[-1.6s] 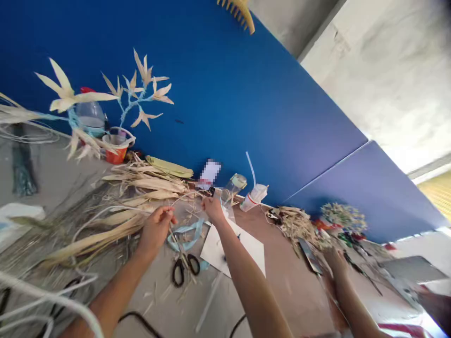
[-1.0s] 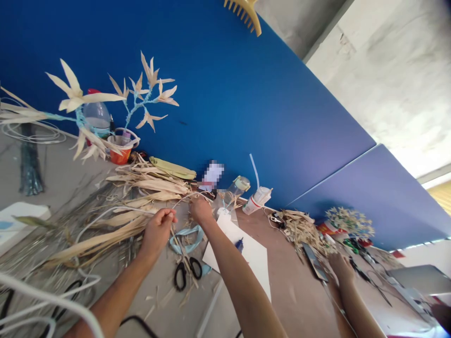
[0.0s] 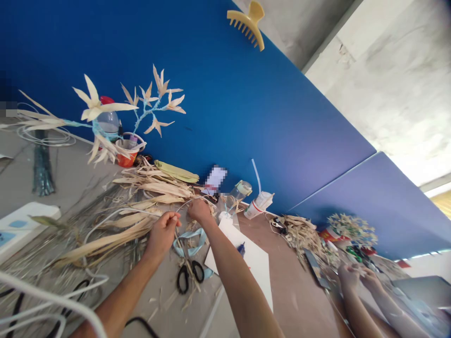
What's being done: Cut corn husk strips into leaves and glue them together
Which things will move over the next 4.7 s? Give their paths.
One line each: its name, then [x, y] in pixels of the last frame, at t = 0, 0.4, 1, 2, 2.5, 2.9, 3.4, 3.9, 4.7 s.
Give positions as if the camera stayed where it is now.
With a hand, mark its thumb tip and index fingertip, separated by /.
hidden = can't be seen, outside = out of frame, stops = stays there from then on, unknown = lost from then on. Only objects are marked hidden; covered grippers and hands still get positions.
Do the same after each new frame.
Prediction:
small thin corn husk piece: hidden [197, 219] [197, 230] [198, 229] [201, 228] [199, 231] [200, 231] [206, 229] [214, 222]
left hand: [179, 216]/[180, 218] [188, 222]/[189, 223] [200, 231]/[197, 237] [196, 227]/[193, 234] [196, 227]/[193, 235] [201, 232]/[195, 240] [202, 233]/[199, 237] [202, 236]/[195, 244] [186, 220]/[187, 221]
right hand: [192, 208]/[189, 209] [199, 215]/[199, 218] [203, 225]/[206, 228] [204, 230]/[203, 227] [209, 225]/[206, 239] [203, 227]/[201, 231] [202, 228]/[201, 235] [211, 226]/[210, 229] [215, 224]/[219, 218]

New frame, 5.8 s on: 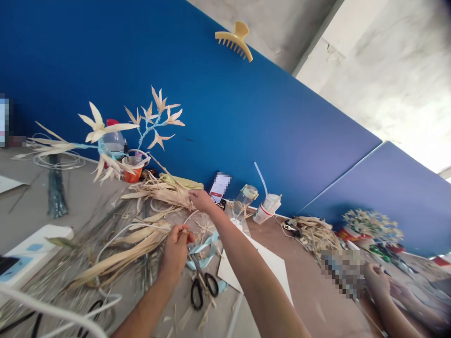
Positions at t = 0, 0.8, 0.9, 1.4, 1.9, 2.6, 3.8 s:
fanned bunch of corn husks: [176, 191] [184, 175] [192, 170] [202, 188] [193, 213] [198, 219] [194, 220]
wide pale corn husk strip: hidden hidden hidden hidden hidden [209, 212] [205, 225]
left hand: [188, 229]/[188, 229] [189, 229]/[188, 229] [191, 230]/[190, 230] [189, 231]/[189, 230] [195, 225]/[191, 234] [198, 231]/[194, 233] [200, 229]/[198, 229]
right hand: [189, 196]/[185, 200] [200, 189]/[195, 189] [207, 186]/[201, 186] [213, 193]/[208, 195] [207, 218]/[204, 220] [213, 227]/[212, 232] [194, 253]/[195, 242]

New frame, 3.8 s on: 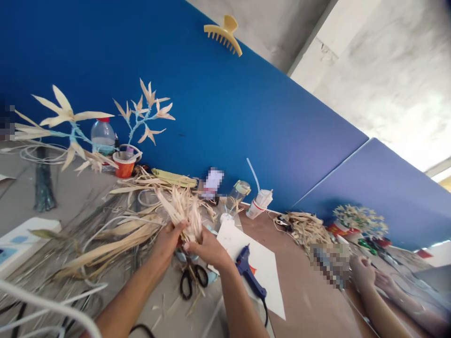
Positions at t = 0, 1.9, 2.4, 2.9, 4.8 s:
black-handled scissors: [191, 273] [191, 273] [191, 273] [191, 273] [202, 260]
fanned bunch of corn husks: [183, 212] [157, 182] stops
wide pale corn husk strip: [195, 218] [197, 224] [196, 223] [203, 223] hidden
left hand: [189, 221]/[188, 221] [201, 235]/[197, 240] [199, 229]/[190, 239] unknown
right hand: [183, 244]/[184, 234] [198, 229]/[198, 232] [217, 219]/[212, 224] [201, 229]/[203, 235] [212, 278]/[207, 259]

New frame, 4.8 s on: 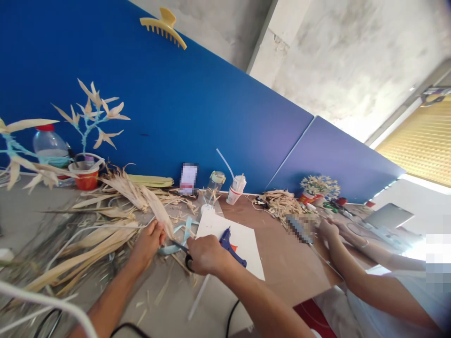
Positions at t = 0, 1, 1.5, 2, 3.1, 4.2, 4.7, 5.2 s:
black-handled scissors: [185, 252] hidden hidden [175, 237] [197, 221] [198, 223] [186, 232] [184, 235]
wide pale corn husk strip: hidden [136, 216] [142, 220] hidden [187, 217] [177, 213] [175, 212] [179, 215]

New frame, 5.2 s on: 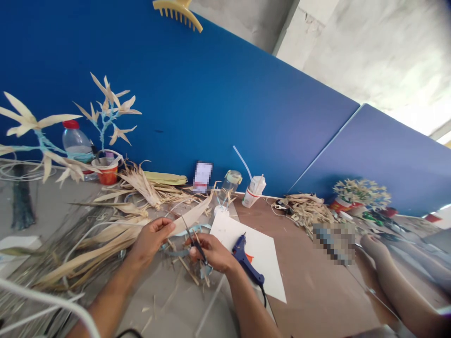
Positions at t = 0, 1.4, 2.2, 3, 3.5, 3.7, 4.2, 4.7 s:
black-handled scissors: [193, 240] [193, 239] [207, 228] [220, 223] [218, 224] [215, 225] [209, 230] [204, 232]
wide pale corn husk strip: [189, 217] [187, 217] [191, 236] [204, 230] [200, 231] [195, 231] [183, 233] [184, 238]
left hand: [178, 224]/[174, 228] [176, 223]/[171, 229] [194, 237]/[185, 241] [175, 220]/[184, 228] [191, 237]/[192, 242] [192, 237]/[187, 241] [181, 226]/[175, 228] [185, 227]/[180, 230]
right hand: [187, 252]/[187, 248] [187, 252]/[190, 248] [193, 234]/[201, 224] [209, 225]/[215, 219] [205, 227]/[212, 220] [200, 232]/[208, 223] [194, 237]/[201, 225] [191, 240]/[197, 227]

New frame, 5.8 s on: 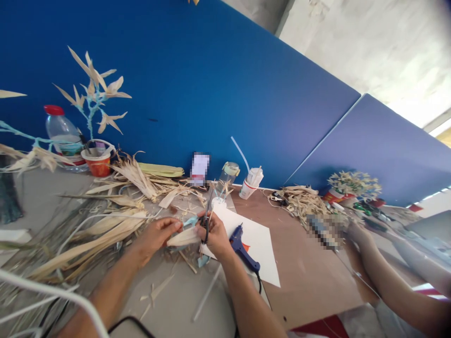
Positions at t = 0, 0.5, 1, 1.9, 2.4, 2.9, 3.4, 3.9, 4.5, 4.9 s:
black-handled scissors: [208, 219] [202, 221] [201, 222] [189, 233] [179, 244] stops
wide pale corn husk strip: [185, 237] [171, 217] [183, 224] [165, 207] [162, 205] stops
left hand: [182, 223]/[182, 229] [176, 216]/[169, 220] [185, 222]/[179, 227] [167, 213]/[162, 217] [162, 210]/[158, 215] [167, 212]/[163, 217] [168, 214]/[164, 217] [166, 212]/[165, 216] [165, 210]/[164, 214] [167, 212]/[167, 217]
right hand: [193, 230]/[199, 217] [188, 227]/[194, 216] [187, 230]/[194, 219] [180, 243]/[183, 231] [175, 256]/[178, 247] [173, 254]/[177, 251] [173, 254]/[175, 250] [171, 254]/[175, 249] [170, 253]/[175, 247] [171, 253]/[175, 245]

